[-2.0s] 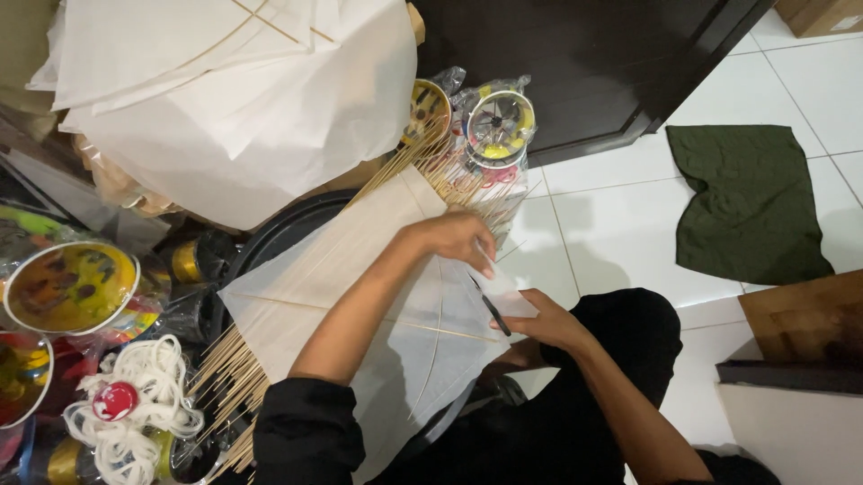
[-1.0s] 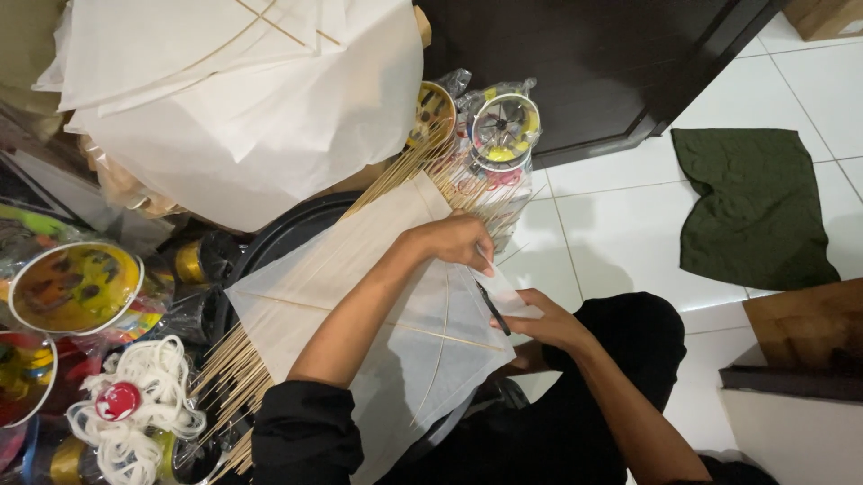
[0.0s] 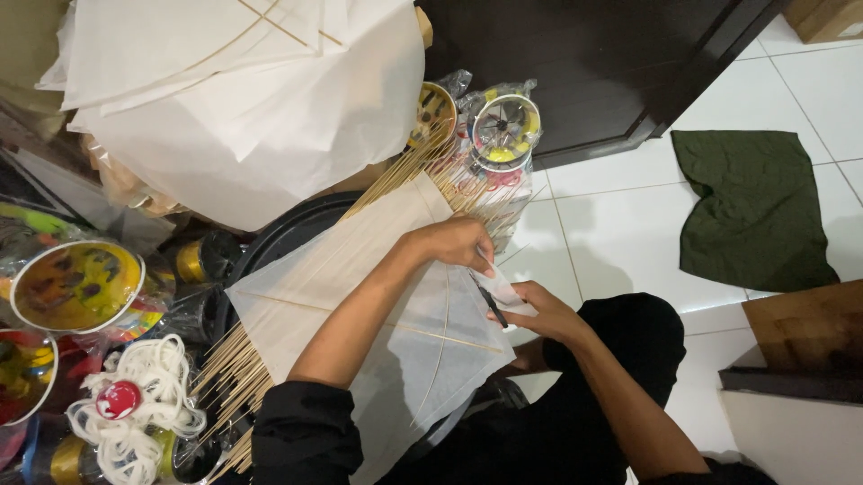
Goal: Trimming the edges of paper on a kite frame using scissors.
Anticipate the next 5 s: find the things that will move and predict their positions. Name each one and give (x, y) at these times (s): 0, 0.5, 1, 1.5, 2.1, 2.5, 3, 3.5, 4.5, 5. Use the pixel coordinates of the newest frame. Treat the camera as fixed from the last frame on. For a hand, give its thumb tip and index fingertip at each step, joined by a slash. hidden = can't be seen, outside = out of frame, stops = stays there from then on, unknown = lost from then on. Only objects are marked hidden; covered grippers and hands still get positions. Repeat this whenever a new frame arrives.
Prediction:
black scissors: (492, 304) (491, 301) (489, 301) (489, 298) (498, 305) (500, 304) (532, 312) (542, 313) (501, 308) (499, 305)
left hand: (488, 273)/(490, 267) (491, 277)/(492, 267) (491, 275)/(489, 269) (496, 253)/(505, 214) (427, 189)/(420, 189) (429, 189)/(417, 180) stops
right hand: (494, 313)/(498, 319) (495, 310)/(499, 316) (501, 309)/(507, 316) (500, 308)/(508, 310) (509, 318)/(513, 315) (515, 316)/(517, 315) (545, 326)/(530, 309) (553, 333)/(535, 311) (505, 329)/(495, 319) (504, 324)/(494, 313)

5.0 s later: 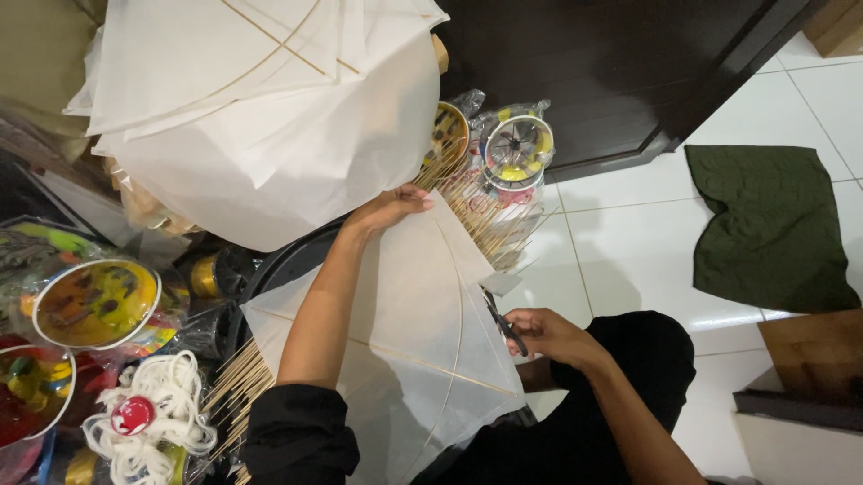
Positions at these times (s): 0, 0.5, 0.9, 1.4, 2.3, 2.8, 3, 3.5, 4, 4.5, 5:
black scissors: (504, 326) (504, 326) (503, 326) (502, 324) (498, 319) (498, 318) (498, 316) stops
left hand: (430, 204)/(423, 194) (431, 204)/(425, 194) (430, 206)/(425, 195) (432, 206)/(426, 197) (433, 212)/(427, 202) (433, 215)/(428, 207) (432, 215)/(426, 206) (433, 218)/(426, 207) stops
right hand: (509, 346)/(499, 333) (506, 346)/(497, 333) (506, 345)/(496, 334) (508, 347)/(495, 332) (505, 341)/(492, 326) (503, 336)/(489, 320) (498, 334)/(487, 318) (494, 330)/(484, 316) stops

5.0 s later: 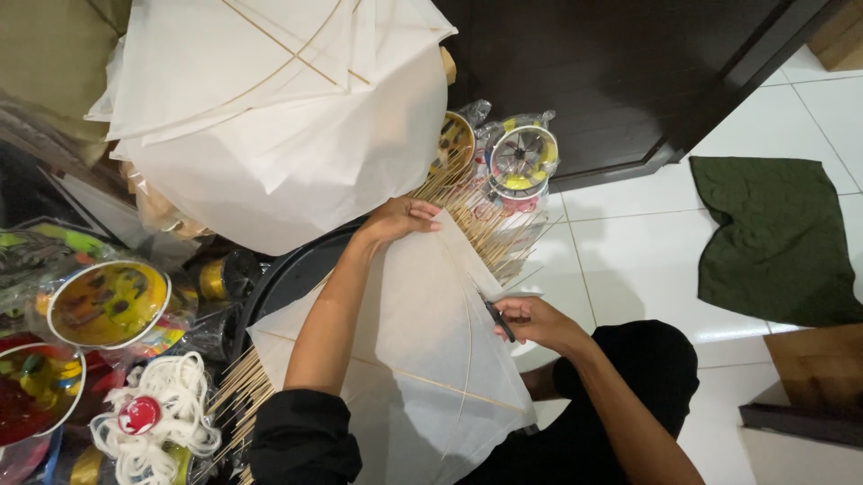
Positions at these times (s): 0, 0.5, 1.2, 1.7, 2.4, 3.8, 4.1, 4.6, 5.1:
black scissors: (498, 317) (495, 314) (492, 310) (489, 307) (483, 299) (475, 291) (475, 289) (472, 285) (471, 282)
left hand: (439, 229)/(437, 213) (439, 231)/(436, 215) (438, 232)/(435, 215) (437, 233)/(435, 216) (437, 236)/(436, 219) (436, 238)/(435, 221) (434, 240)/(433, 221) (430, 237)/(429, 227) (429, 239)/(427, 233)
right hand: (495, 333)/(487, 321) (492, 328)/(488, 318) (489, 325)/(483, 312) (487, 320)/(480, 307) (484, 316)/(480, 303) (473, 303)/(467, 294) (473, 300)/(467, 293) (469, 297)/(465, 288) (467, 293)/(463, 285)

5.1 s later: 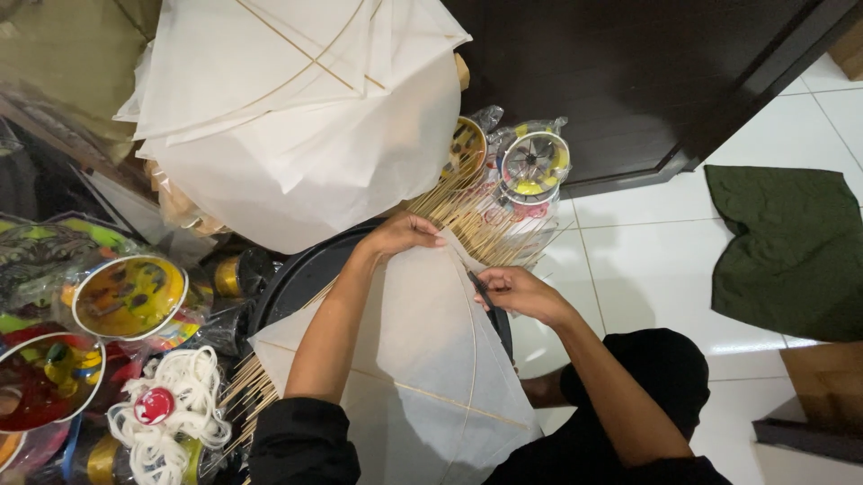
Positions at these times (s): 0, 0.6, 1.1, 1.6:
right hand: (477, 300)/(473, 291) (474, 293)/(475, 278) (472, 288)/(470, 276) (471, 285)/(467, 273)

